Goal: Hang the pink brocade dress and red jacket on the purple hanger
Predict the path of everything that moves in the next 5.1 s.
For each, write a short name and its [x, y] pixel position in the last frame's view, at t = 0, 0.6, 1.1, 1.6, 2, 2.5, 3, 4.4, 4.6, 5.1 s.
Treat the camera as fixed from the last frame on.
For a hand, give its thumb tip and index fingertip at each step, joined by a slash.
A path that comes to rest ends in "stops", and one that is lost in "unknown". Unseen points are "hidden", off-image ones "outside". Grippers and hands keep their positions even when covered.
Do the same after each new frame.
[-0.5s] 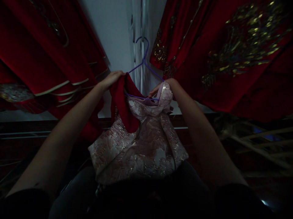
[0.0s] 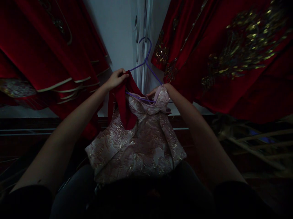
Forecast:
red jacket: [125, 100] [135, 88] [139, 86] [141, 88] [141, 87] [143, 88] [145, 95] stops
left hand: [128, 76]/[127, 77] [127, 83]/[125, 82] [128, 87]/[128, 86] [129, 89]/[129, 88] [129, 89]/[129, 88] [129, 92]/[127, 89] [145, 97]/[145, 95] [144, 101]/[143, 100] stops
right hand: [146, 86]/[149, 87] [158, 77]/[160, 76] [180, 80]/[179, 78] [189, 91]/[189, 86] [170, 85]/[172, 89] [165, 91]/[166, 87] [147, 95]/[149, 94] [147, 99]/[148, 97] stops

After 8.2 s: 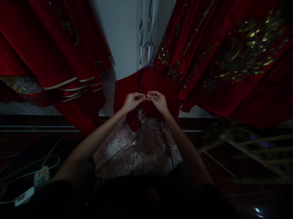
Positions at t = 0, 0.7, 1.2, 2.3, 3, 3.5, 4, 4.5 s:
left hand: [146, 98]/[146, 96] [145, 99]/[146, 97] [145, 98]/[147, 97] [147, 99]/[148, 97] [147, 99]/[148, 97] [146, 99]/[148, 97] [145, 101]/[147, 96] [144, 106]/[148, 105]
right hand: [148, 96]/[148, 94] [148, 98]/[149, 96] [147, 99]/[151, 94] [148, 98]/[152, 93] [147, 98]/[151, 93] [147, 98]/[152, 93] [146, 103]/[150, 94] [155, 108]/[155, 99]

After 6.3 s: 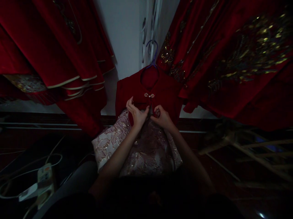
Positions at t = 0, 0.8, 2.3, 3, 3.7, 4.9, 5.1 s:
left hand: [149, 107]/[136, 98] [138, 106]/[133, 102] [136, 103]/[134, 101] [134, 105]/[133, 103] [132, 100]/[132, 99] [134, 102]/[133, 100] [134, 102]/[134, 100]
right hand: [152, 117]/[155, 112] [147, 118]/[152, 114] [147, 120]/[150, 115] [145, 120]/[146, 114] [134, 101]/[135, 100] stops

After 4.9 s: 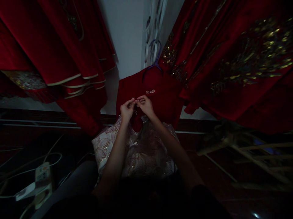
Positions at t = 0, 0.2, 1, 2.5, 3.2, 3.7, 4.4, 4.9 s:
left hand: [135, 102]/[135, 99] [136, 102]/[135, 100] [135, 105]/[135, 101] [135, 114]/[133, 111] stops
right hand: [136, 100]/[138, 100] [136, 101]/[138, 100] [137, 103]/[138, 100] [149, 119]/[150, 114] [149, 119]/[149, 118] [146, 118]/[147, 118] [143, 116]/[145, 116] [142, 117]/[145, 117]

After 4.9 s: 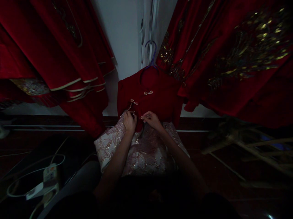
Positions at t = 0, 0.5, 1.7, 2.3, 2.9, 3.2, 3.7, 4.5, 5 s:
left hand: [134, 115]/[133, 113] [134, 115]/[133, 113] [135, 114]/[136, 113] [136, 114]/[136, 112] [136, 115]/[137, 112] [136, 117]/[138, 113] [138, 119]/[138, 114] stops
right hand: [141, 116]/[144, 116] [141, 116]/[144, 116] [138, 113]/[136, 113] [138, 113]/[138, 111] [139, 114]/[139, 112] [139, 114]/[139, 112] [139, 115]/[141, 113] [141, 116]/[142, 113] [142, 114]/[143, 114]

